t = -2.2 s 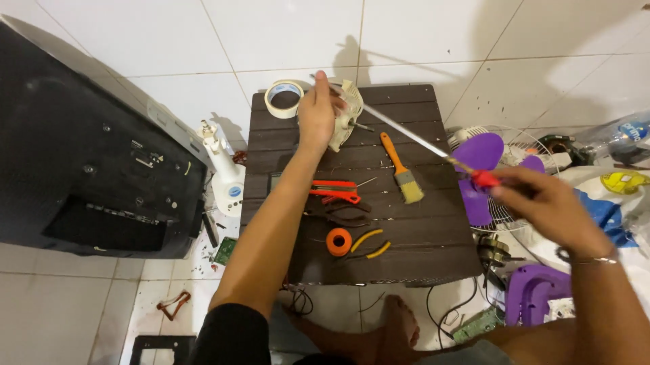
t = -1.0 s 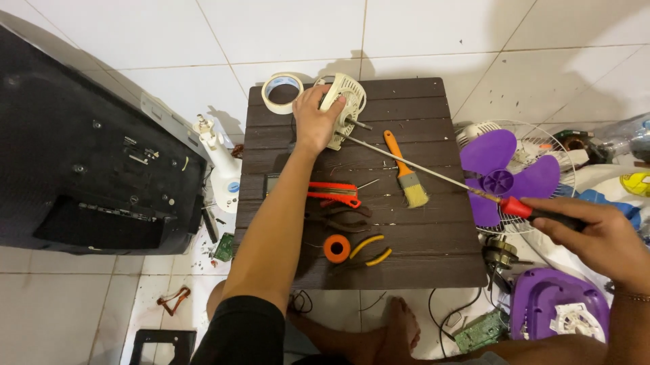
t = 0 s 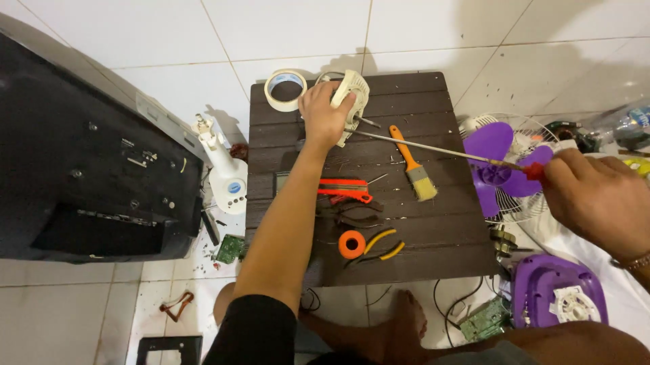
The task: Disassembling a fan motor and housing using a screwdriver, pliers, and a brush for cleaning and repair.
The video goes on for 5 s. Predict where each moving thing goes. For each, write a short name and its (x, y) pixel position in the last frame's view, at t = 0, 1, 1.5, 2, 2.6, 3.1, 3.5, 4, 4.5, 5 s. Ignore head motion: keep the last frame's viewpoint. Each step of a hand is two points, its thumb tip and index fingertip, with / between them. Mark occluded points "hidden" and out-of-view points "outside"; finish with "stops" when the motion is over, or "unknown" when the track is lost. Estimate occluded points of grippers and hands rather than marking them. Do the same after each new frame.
long screwdriver with red and black handle: (487, 160) (485, 165) (485, 164) (489, 165) (526, 195) (548, 192) (494, 189) (504, 126) (498, 147) (492, 154)
cream vented plastic motor cover: (351, 104) (351, 102) (352, 102) (354, 101) (358, 101) (358, 101) (358, 101) (355, 100) (329, 92) (330, 92)
left hand: (350, 97)/(340, 86) (351, 94)/(338, 83) (353, 91)/(339, 84) (353, 89)/(338, 83) (371, 136)/(382, 121) (390, 153)/(390, 149) (400, 119)/(410, 135) (361, 68)/(329, 54) (316, 78)/(311, 75) (320, 78)/(312, 75)
right hand: (543, 173)/(554, 166) (475, 169)/(491, 167) (461, 160)/(466, 156) (455, 158)/(455, 155) (493, 187)/(489, 178) (521, 189)/(520, 181) (483, 191)/(477, 175) (579, 175)/(572, 159) (578, 183)/(575, 159) (568, 193)/(562, 168)

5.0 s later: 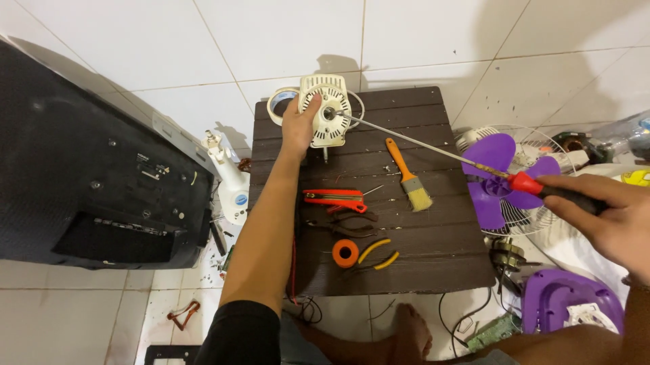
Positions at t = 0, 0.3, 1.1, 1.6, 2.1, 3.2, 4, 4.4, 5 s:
long screwdriver with red and black handle: (479, 166) (481, 133) (478, 76) (475, 69) (465, 77) (514, 121) (485, 179) (516, 180) (525, 181)
cream vented plastic motor cover: (326, 111) (326, 110) (324, 110) (324, 111) (321, 110) (325, 110) (345, 129) (353, 133) (368, 142)
left hand: (317, 99)/(312, 96) (318, 99)/(310, 96) (319, 98)/(317, 97) (318, 99)/(316, 97) (316, 98)/(313, 94) (329, 97)/(316, 94) (351, 119)/(337, 107) (361, 118)/(349, 123) (374, 123)/(365, 129)
right hand: (553, 203)/(546, 179) (576, 167)/(548, 130) (513, 96)/(496, 78) (458, 86)/(484, 78) (447, 84)/(461, 81) (476, 121)/(472, 120) (472, 177)/(470, 171) (498, 176)/(501, 172) (508, 178)/(510, 172)

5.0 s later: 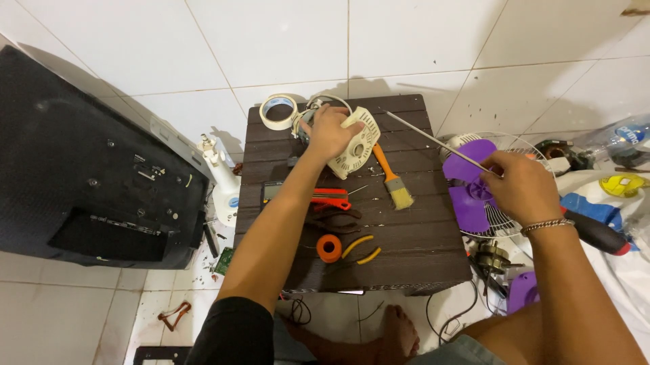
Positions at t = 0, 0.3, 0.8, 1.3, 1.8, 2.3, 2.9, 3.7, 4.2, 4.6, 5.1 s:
long screwdriver with red and black handle: (500, 178) (505, 175) (538, 161) (527, 163) (518, 142) (466, 194) (471, 198) (468, 189) (459, 200) (425, 200) (415, 183)
cream vented plastic motor cover: (354, 143) (363, 144) (390, 96) (394, 114) stops
metal fan motor with gearbox and cord: (307, 124) (307, 124) (307, 124) (307, 124) (322, 121) (323, 124) (323, 120) (335, 125) (321, 140) (320, 146) (315, 147)
left hand: (361, 125)/(353, 132) (370, 125)/(363, 133) (381, 77)/(376, 95) (386, 96)/(366, 103) (338, 124)/(313, 106) (329, 141)/(317, 106) (340, 147)/(350, 110) (309, 142)/(333, 114) (305, 132)/(305, 100) (301, 122)/(306, 121) (295, 124)/(305, 123)
right hand: (484, 176)/(486, 171) (491, 174)/(493, 168) (528, 164)/(532, 155) (513, 161)/(515, 154) (518, 153)/(511, 148) (497, 264)/(495, 229) (496, 261)/(494, 224) (493, 263)/(491, 223) (490, 266)/(486, 225) (471, 258)/(466, 219) (471, 231)/(460, 197)

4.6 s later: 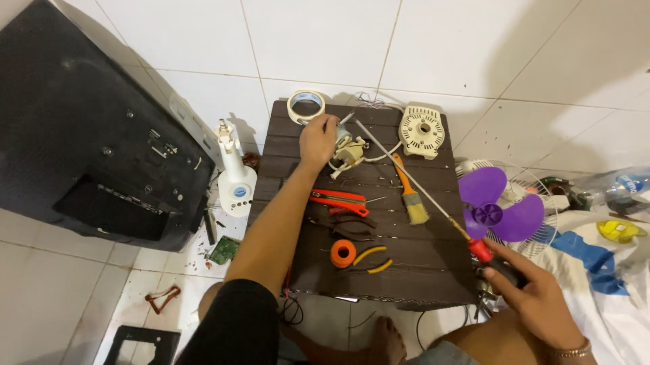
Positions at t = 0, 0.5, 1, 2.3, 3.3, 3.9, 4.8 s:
long screwdriver with red and black handle: (447, 216) (440, 198) (443, 176) (472, 154) (460, 143) (465, 137) (465, 136)
left hand: (332, 122)/(336, 121) (326, 123)/(335, 123) (320, 118)/(330, 120) (317, 116)/(320, 121) (326, 124)/(327, 122) stops
right hand: (487, 279)/(486, 241) (492, 253)/(484, 219) (505, 222)/(489, 187) (455, 154)/(470, 158) (429, 141)/(429, 134) (417, 136)/(415, 135) (407, 133)/(401, 131)

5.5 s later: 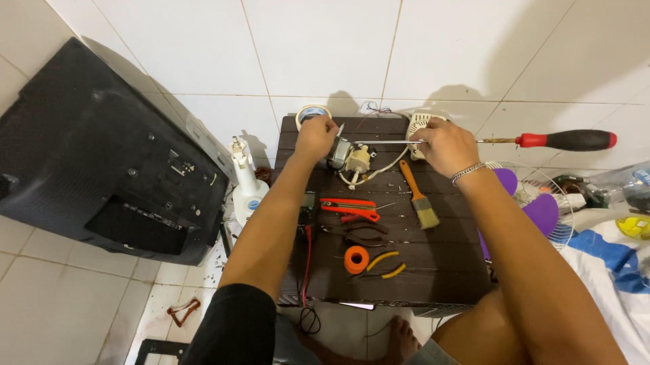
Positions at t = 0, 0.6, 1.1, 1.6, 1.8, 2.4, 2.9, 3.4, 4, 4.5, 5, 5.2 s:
long screwdriver with red and black handle: (479, 141) (491, 138) (467, 145) (437, 138) (433, 132) (428, 122) (433, 122) (458, 141) (470, 210) (443, 200) stops
thin metal screw: hidden hidden hidden hidden hidden hidden hidden (334, 123) (326, 148) (340, 159) (365, 159) (373, 149)
left hand: (335, 130)/(334, 129) (344, 135)/(347, 134) (348, 142)/(349, 144) (318, 107)/(320, 101) (303, 126)/(306, 120) (300, 134)/(297, 134) (307, 129)/(301, 125) (331, 119)/(336, 120) (323, 151)/(327, 146) (336, 162)/(338, 156) (359, 163)/(361, 156) (369, 157)/(370, 148)
right hand: (423, 144)/(416, 142) (431, 142)/(426, 140) (413, 138)/(409, 136) (391, 131)/(387, 133) (388, 126)/(388, 129) (382, 121)/(380, 122) (386, 123)/(382, 122) (406, 140)/(400, 136) (456, 171)/(456, 165) (440, 171)/(441, 160) (437, 160)/(445, 154) (433, 147)/(431, 138)

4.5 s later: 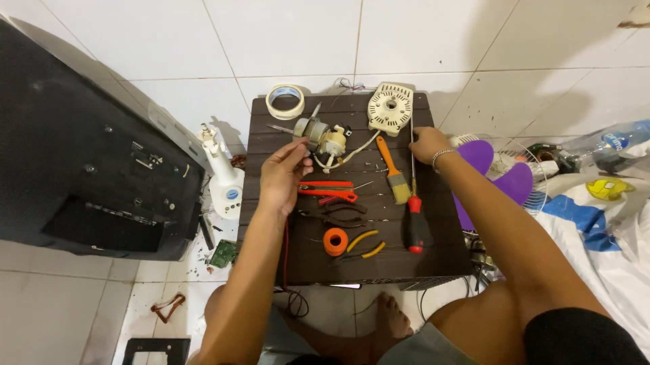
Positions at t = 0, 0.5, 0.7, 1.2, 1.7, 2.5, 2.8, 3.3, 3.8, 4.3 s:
thin metal screw: (307, 143) (333, 141) (341, 130) (344, 129) (342, 129) (343, 109) (345, 105) (351, 107) (354, 110) (349, 118)
left hand: (304, 147)/(305, 140) (328, 146)/(330, 137) (338, 139)/(338, 129) (346, 135)/(342, 122) (336, 126)/(333, 122) (337, 108)/(333, 106) (343, 105)/(336, 102) (348, 107)/(341, 101) (353, 115)/(345, 102) (348, 124)/(342, 111)
right hand: (413, 145)/(414, 134) (409, 134)/(417, 128) (403, 122)/(400, 113) (354, 130)/(344, 125) (354, 124)/(349, 121) (348, 112)/(346, 107) (350, 105)/(350, 111) (357, 97)/(358, 118) (359, 98)/(364, 126) (358, 98)/(358, 131)

